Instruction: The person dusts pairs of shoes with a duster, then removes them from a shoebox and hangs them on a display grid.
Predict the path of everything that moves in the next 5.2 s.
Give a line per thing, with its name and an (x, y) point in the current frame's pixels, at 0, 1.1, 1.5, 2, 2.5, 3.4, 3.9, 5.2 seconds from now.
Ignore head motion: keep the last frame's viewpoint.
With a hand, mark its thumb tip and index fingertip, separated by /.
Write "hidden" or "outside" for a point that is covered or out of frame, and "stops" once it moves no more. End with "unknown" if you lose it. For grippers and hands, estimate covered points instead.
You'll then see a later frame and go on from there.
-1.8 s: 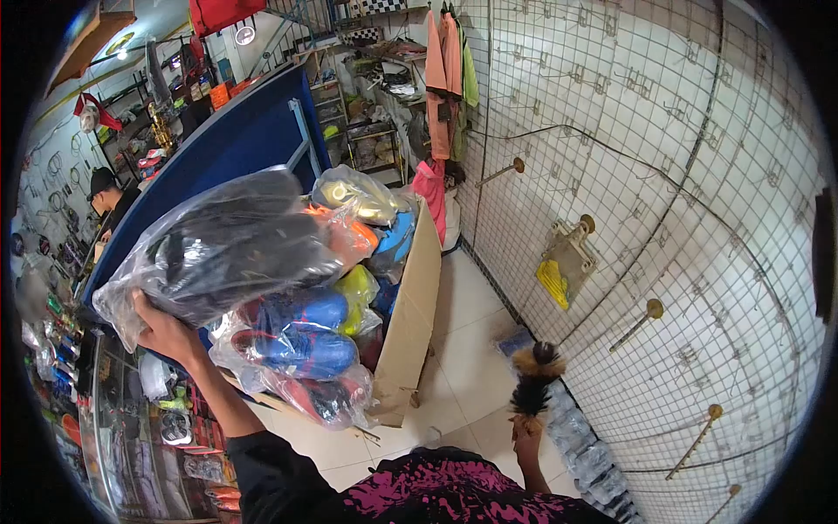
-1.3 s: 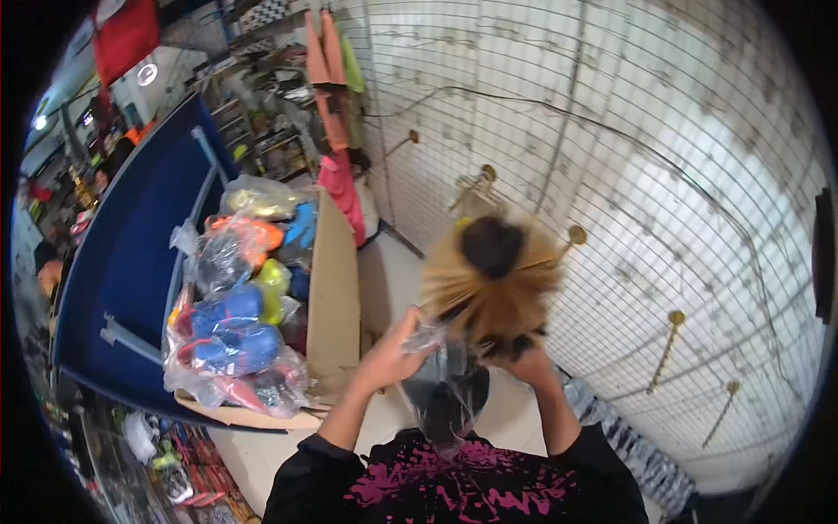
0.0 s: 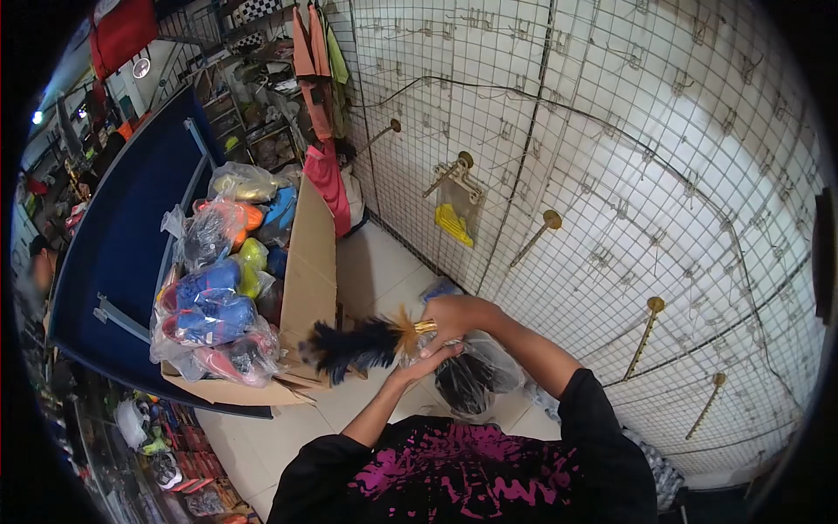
black and tan feather duster: (371, 342) (485, 261) (491, 288) (471, 303) (469, 300) (493, 291) (498, 286) (508, 309)
bagged pair of black and gold shoes: (471, 373) (423, 296) (425, 286) (424, 285) (431, 279) (433, 277) (434, 272) (442, 293)
left hand: (461, 346)/(457, 342) (365, 294)/(383, 285) (385, 298)/(407, 286) (390, 295)/(414, 285) (395, 290)/(420, 283) (388, 289)/(413, 279) (384, 281)/(404, 272) (432, 291)/(435, 271)
right hand: (428, 357)/(438, 335) (502, 317)/(501, 307) (496, 346)/(501, 333) (486, 355)/(493, 343) (486, 355)/(494, 340) (497, 349)/(506, 335) (503, 341)/(510, 329) (486, 347)/(474, 349)

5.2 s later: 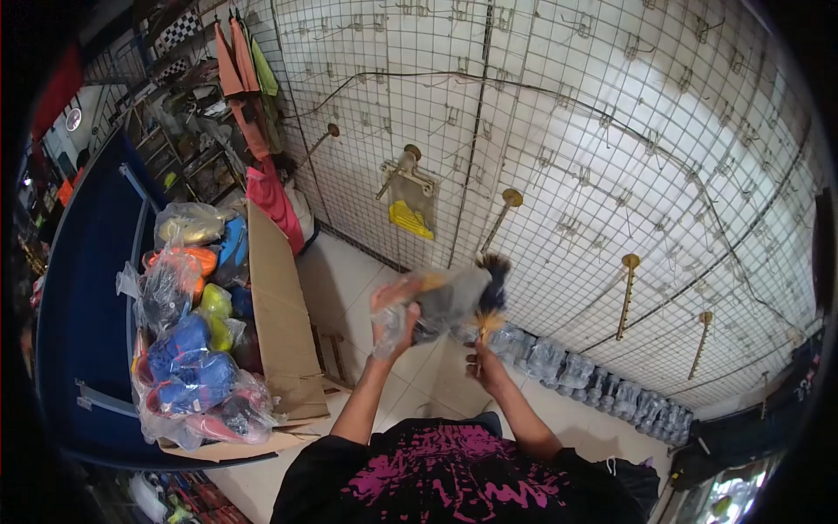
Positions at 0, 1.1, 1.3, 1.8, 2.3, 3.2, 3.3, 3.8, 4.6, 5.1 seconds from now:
black and tan feather duster: (491, 299) (528, 296) (541, 291) (538, 286) (438, 335) (459, 307) (496, 291) (498, 285) (476, 290) (343, 239)
bagged pair of black and gold shoes: (429, 304) (473, 340) (476, 341) (436, 295) (431, 270) (437, 287) (438, 286) (437, 299) (416, 310) (388, 331)
left hand: (419, 305)/(417, 282) (405, 344)/(411, 324) (400, 343)/(428, 334) (373, 315)/(397, 304) (364, 302)/(387, 292) (365, 300)/(384, 283) (365, 299)/(384, 280) (406, 314)/(413, 296) (418, 350)/(424, 326) (390, 362)/(389, 340)
right hand: (477, 341)/(465, 346) (505, 300)/(487, 298) (517, 305)/(499, 304) (529, 346)/(529, 342) (486, 382)/(490, 363) (490, 366)/(493, 351) (500, 355)/(504, 343) (508, 350)/(508, 336) (509, 346)/(505, 337) (416, 288)/(406, 266)

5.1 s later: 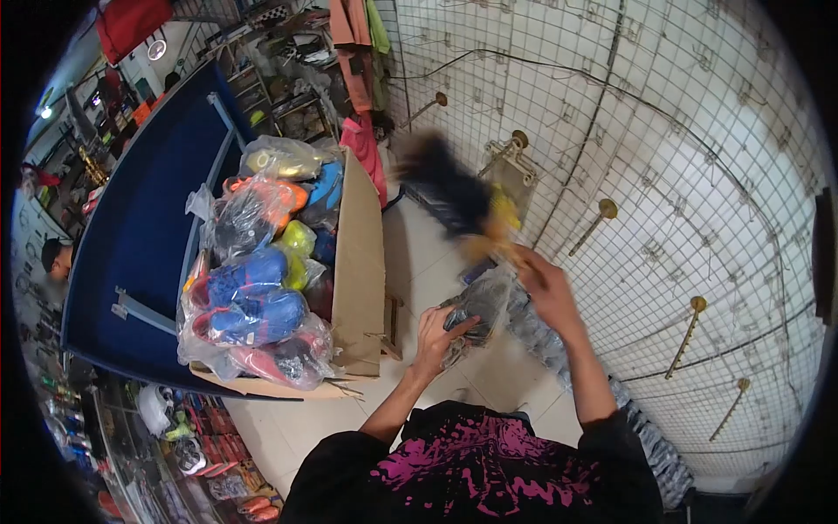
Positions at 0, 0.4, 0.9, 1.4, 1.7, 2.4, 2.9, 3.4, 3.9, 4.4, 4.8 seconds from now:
black and tan feather duster: (461, 207) (220, 266) (225, 254) stops
bagged pair of black and gold shoes: (477, 309) (437, 359) (445, 325) (501, 332) (509, 311) (476, 67) outside outside outside outside outside
left hand: (468, 340)/(476, 318) (450, 355)/(449, 339) (448, 323)/(447, 308) (515, 331)/(524, 305) (521, 312)/(522, 281) (383, 95)/(385, 90) outside outside outside outside outside
right hand: (522, 273)/(517, 249) (270, 264)/(265, 245) (442, 297)/(440, 256) (493, 339)/(509, 309) (503, 317)/(508, 291) (526, 63)/(526, 61) outside outside outside outside outside

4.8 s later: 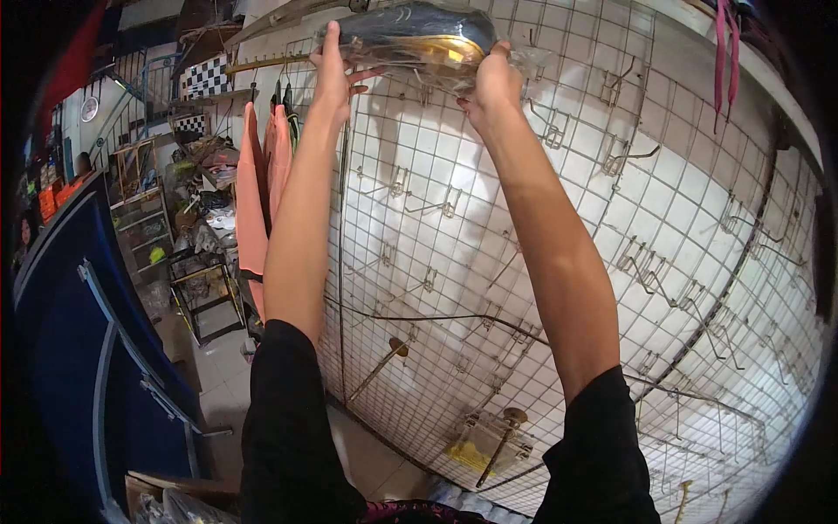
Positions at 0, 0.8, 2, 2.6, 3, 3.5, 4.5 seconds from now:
bagged pair of black and gold shoes: (412, 42) (433, 63) (510, 86) stops
left hand: (336, 26)/(340, 44) (358, 60)/(383, 63) (317, 283)/(331, 252) outside outside outside unknown
right hand: (504, 41)/(479, 62) (508, 56)/(501, 69) (409, 409)/(467, 278) outside outside unknown

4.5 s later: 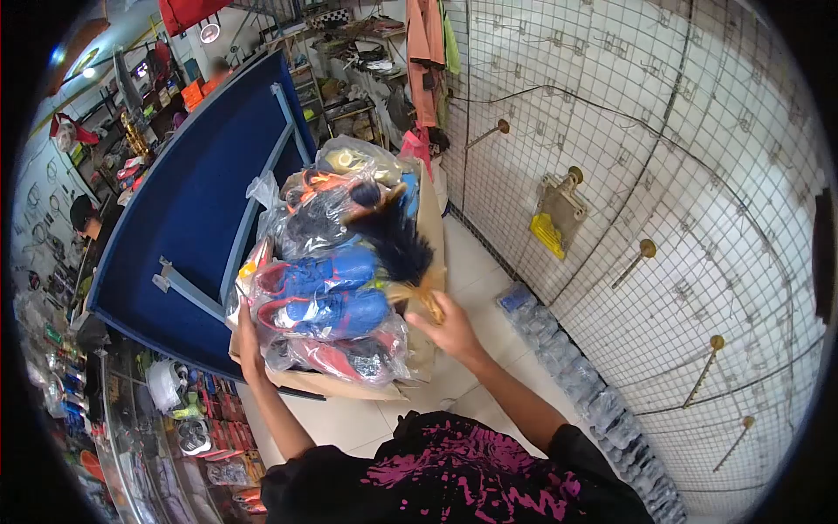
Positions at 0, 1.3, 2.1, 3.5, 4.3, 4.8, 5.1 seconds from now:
black and tan feather duster: (401, 254) (584, 213) (701, 406) (581, 333) (538, 339) (597, 337) (663, 354)
bagged pair of blue shoes with red trim: (318, 293) (533, 398) (622, 433) (595, 431) (585, 424) (587, 333) (604, 312)
left hand: (241, 303)/(246, 301) (545, 379)/(563, 374) (621, 438)/(661, 387) (619, 384)/(617, 370) (599, 361)/(598, 351) (539, 314)/(560, 316) (558, 307)/(584, 309)
right hand: (409, 316)/(422, 295) (601, 340)/(611, 312) (644, 431)/(654, 416) (617, 387)/(622, 379) (591, 364)/(592, 362) (598, 403)/(609, 401) (645, 416)/(648, 408)

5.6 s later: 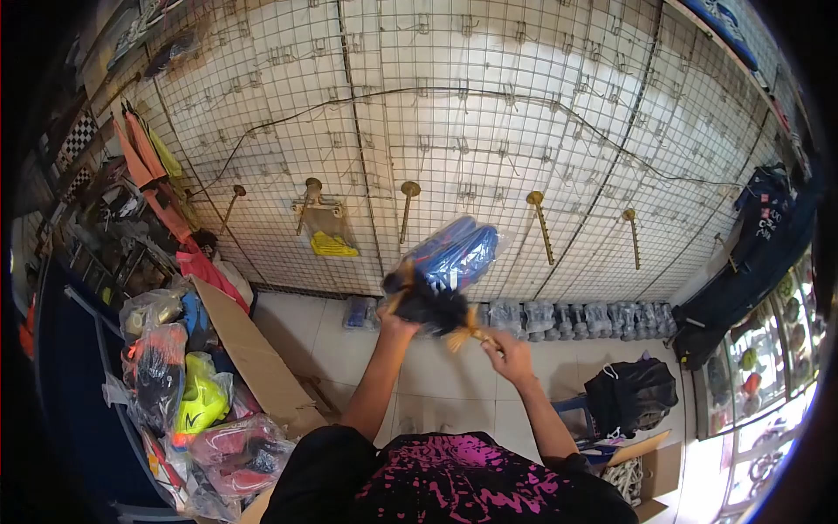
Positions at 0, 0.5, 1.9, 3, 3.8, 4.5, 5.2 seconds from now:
black and tan feather duster: (437, 309) (483, 274) (443, 276) (452, 244) (572, 323) (579, 296) (500, 280)
bagged pair of blue shoes with red trim: (445, 265) (441, 261) (419, 246) (407, 261) (519, 346) (497, 323) (421, 270)
left hand: (390, 288)/(413, 269) (391, 283)/(415, 265) (353, 268)/(365, 250) (380, 261)/(378, 250) (494, 354)/(506, 330) (426, 318)/(440, 312) (357, 287)/(372, 274)
right hand: (487, 342)/(489, 329) (506, 328)/(508, 319) (487, 320)/(488, 320) (479, 301)/(476, 307) (530, 321)/(510, 320) (532, 289)/(508, 286) (506, 348)/(510, 336)

